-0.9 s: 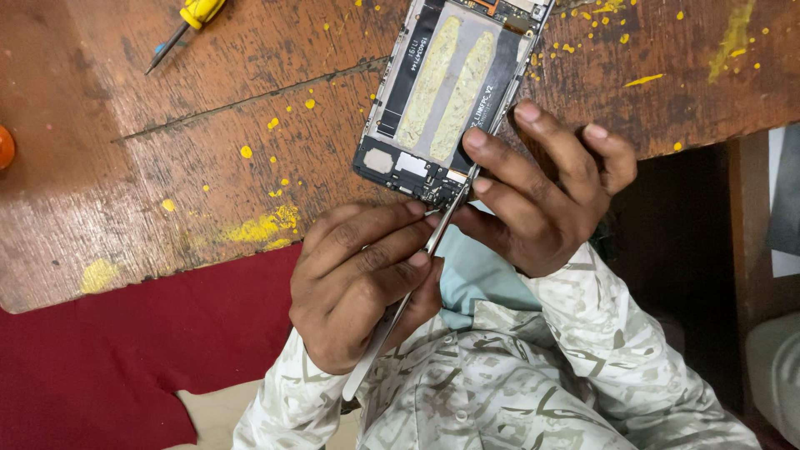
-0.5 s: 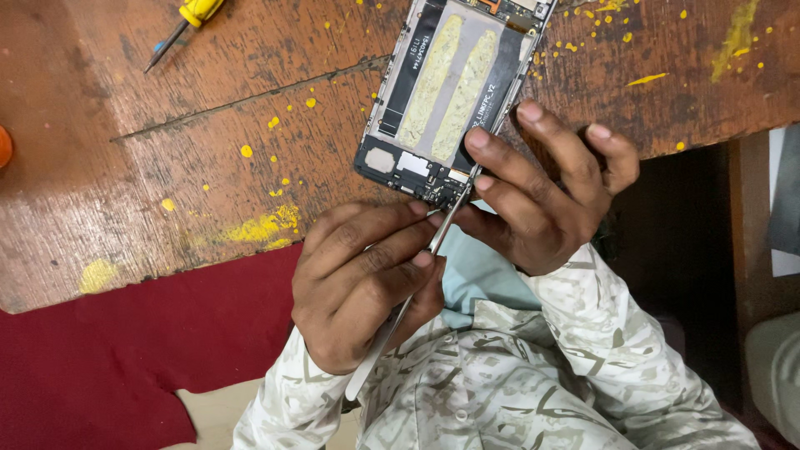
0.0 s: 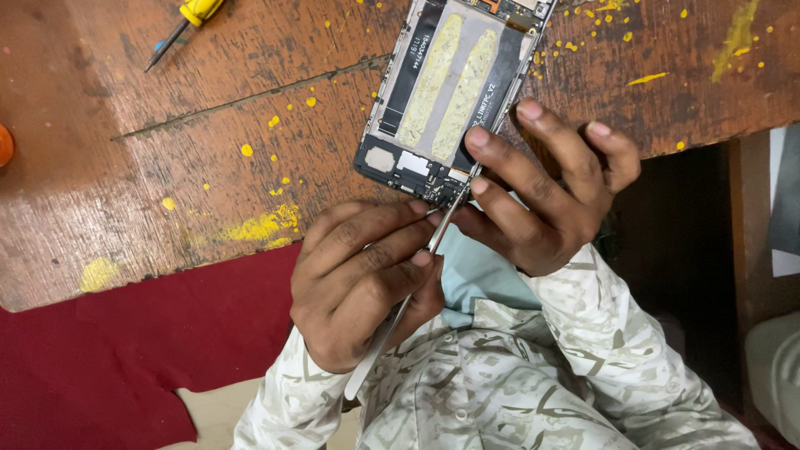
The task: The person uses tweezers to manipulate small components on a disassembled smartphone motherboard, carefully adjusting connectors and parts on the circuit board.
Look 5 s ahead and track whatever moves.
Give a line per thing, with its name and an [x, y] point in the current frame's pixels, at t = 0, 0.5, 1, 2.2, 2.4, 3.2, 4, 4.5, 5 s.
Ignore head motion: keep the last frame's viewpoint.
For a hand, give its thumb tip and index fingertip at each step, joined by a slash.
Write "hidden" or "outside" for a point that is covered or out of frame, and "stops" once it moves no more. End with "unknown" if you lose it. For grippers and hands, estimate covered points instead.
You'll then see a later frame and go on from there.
metal tweezers: [410, 286] [409, 287] [410, 288] [373, 191] [364, 183] stops
left hand: [436, 242]/[414, 266] [438, 245]/[416, 265] [441, 247]/[417, 262] [462, 201]/[388, 135] [447, 203]/[374, 127] [453, 200]/[385, 130] [459, 189]/[392, 120] [457, 193]/[390, 126] [454, 196]/[386, 129]
right hand: [449, 212]/[482, 185] [451, 208]/[479, 182] [448, 206]/[477, 183] [489, 220]/[547, 23] [487, 211]/[551, 35] [482, 228]/[522, 57] [451, 247]/[495, 86] [461, 262]/[482, 111] [469, 264]/[468, 130]

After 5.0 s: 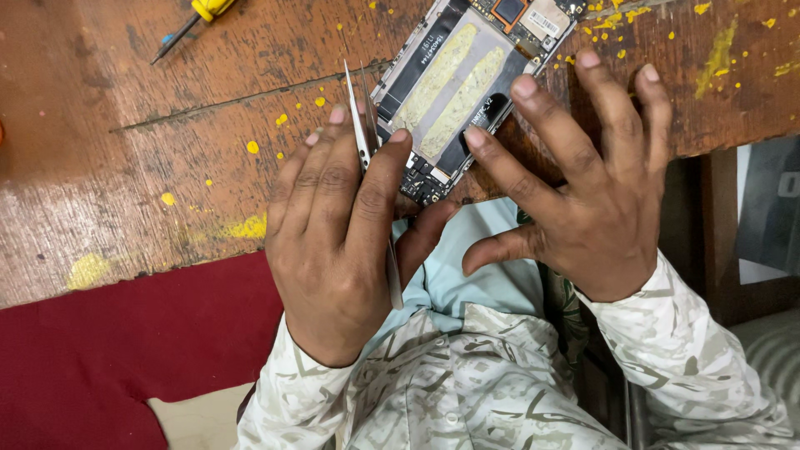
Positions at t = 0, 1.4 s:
right hand: [467, 266]/[469, 136] [443, 281]/[459, 146]

